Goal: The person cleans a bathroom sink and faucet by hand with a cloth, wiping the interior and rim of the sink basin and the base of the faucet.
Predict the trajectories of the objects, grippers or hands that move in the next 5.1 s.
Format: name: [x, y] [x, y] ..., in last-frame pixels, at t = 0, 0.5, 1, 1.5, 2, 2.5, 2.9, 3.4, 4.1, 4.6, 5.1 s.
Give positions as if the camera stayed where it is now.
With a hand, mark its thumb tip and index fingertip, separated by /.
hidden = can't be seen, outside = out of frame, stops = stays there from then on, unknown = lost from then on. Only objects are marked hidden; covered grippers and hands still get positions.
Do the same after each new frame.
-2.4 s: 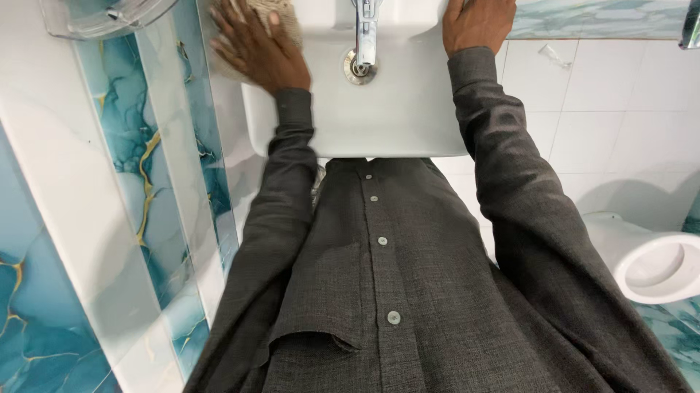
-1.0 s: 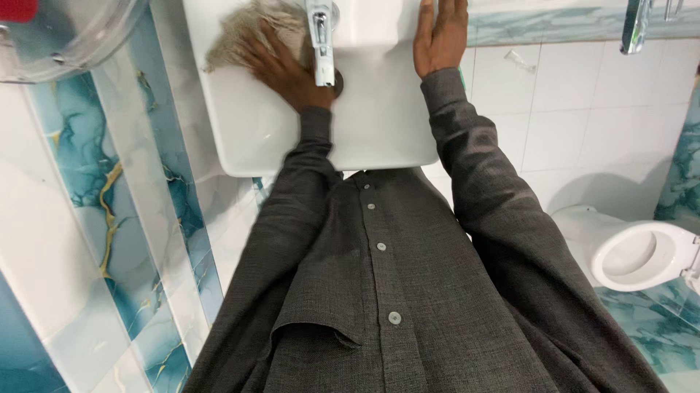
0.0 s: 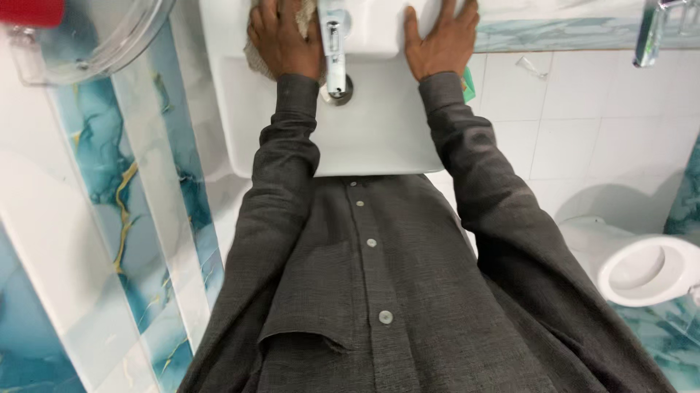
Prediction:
beige woven cloth: [278, 33] [289, 47] [285, 46] [299, 48] [278, 43] [255, 37] [234, 32] [342, 146] [430, 21] [385, 46] [423, 28]
left hand: [309, 21]/[292, 6] outside/[275, 5] [276, 6]/[249, 8] [292, 9]/[279, 20] unknown
right hand: [409, 16]/outside [412, 18]/outside [410, 20]/outside [416, 18]/outside [417, 16]/outside [414, 11]/outside [407, 7]/outside [420, 89]/[426, 64] [395, 82]/[416, 30] [391, 53]/[395, 17] [450, 1]/outside

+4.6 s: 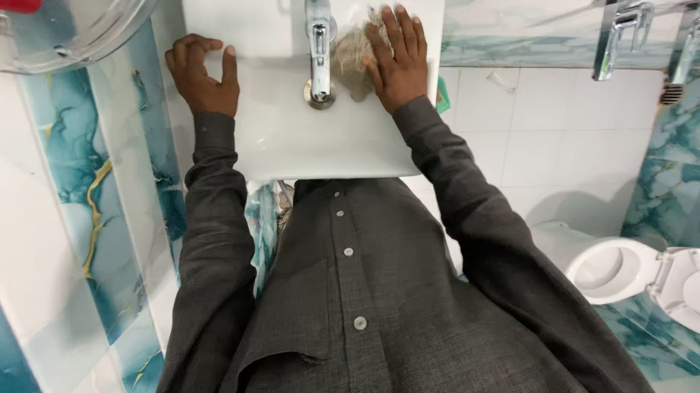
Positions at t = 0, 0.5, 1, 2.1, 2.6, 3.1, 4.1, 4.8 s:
beige woven cloth: [363, 52] [399, 36] [378, 25] [384, 40] [412, 41] [417, 38] [401, 52] [439, 71]
left hand: [231, 52]/[220, 50] [232, 51]/[221, 49] [233, 53]/[217, 47] [239, 57]/[220, 50] [246, 55]/[229, 48] [252, 53]/[233, 50] [250, 56]/[233, 52] [243, 63]/[234, 57]
right hand: [369, 59]/[373, 25] [423, 13]/outside [336, 27]/outside [354, 75]/[369, 22] [383, 80]/[394, 34] [382, 81]/[397, 45] [407, 77]/[390, 69] [432, 111]/[415, 84]

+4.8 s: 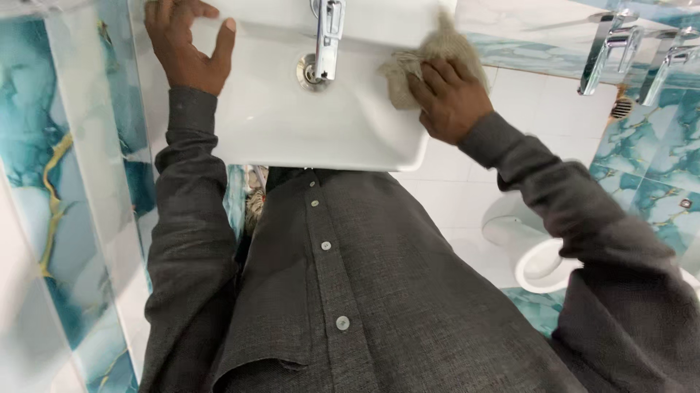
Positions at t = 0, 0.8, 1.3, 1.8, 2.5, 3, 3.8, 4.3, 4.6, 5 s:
beige woven cloth: [437, 63] [434, 69] [383, 13] [399, 33] [382, 71] [422, 76] [387, 25] [395, 30] [372, 14] [397, 33]
left hand: [224, 29]/[213, 21] [233, 25]/[217, 16] [232, 14]/[215, 9] [233, 19]/[214, 15] [222, 29]/[213, 20] [219, 23]/[206, 21] [223, 12]/[202, 14] [215, 13]/[198, 12] [229, 18]/[214, 15] [217, 23]/[199, 22]
right hand: [426, 105]/[411, 74] [413, 108]/[427, 66] [339, 48]/outside [398, 66]/[364, 44] [379, 99]/[360, 80] [410, 113]/[430, 62] [352, 63]/[375, 10] [371, 58]/outside [332, 47]/outside [375, 60]/[395, 4]

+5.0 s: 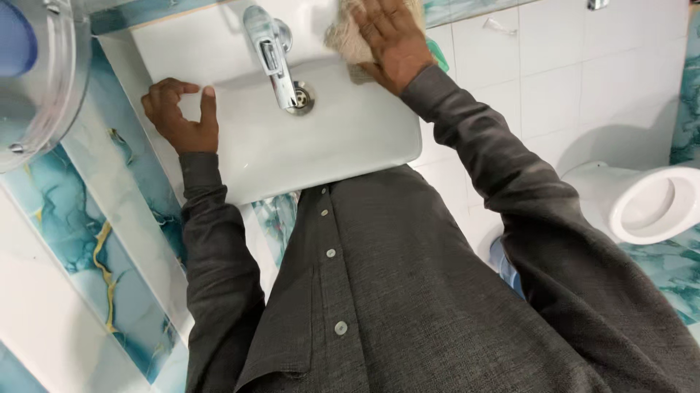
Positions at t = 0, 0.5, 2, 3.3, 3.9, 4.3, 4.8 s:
beige woven cloth: [366, 33] [301, 37] [347, 27] [383, 26] [378, 26] [394, 47] [405, 97]
left hand: [208, 91]/[194, 96] [200, 85]/[181, 91] [208, 89]/[190, 95] [214, 81]/[197, 89] [218, 77]/[195, 87] [216, 82]/[195, 89] [221, 80]/[198, 88]
right hand: [357, 65]/[352, 7] [287, 48]/outside [333, 75]/[327, 3] [375, 60]/[407, 2] outside [397, 31]/[387, 29] [411, 81]/[397, 81]

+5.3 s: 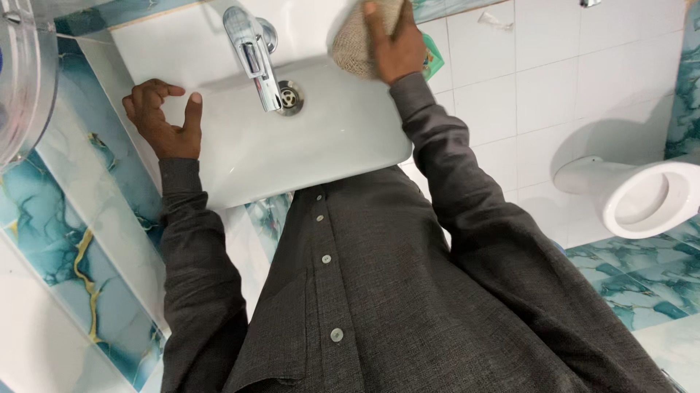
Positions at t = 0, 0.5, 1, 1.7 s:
beige woven cloth: [363, 42] [314, 27] [355, 30] [367, 45]
left hand: [196, 99]/[178, 101] [200, 96]/[185, 97] [210, 97]/[196, 104] [205, 99]/[196, 100]
right hand: [378, 8]/[395, 3] [294, 80]/[281, 16] [352, 64]/[337, 5] [367, 67]/[395, 7]

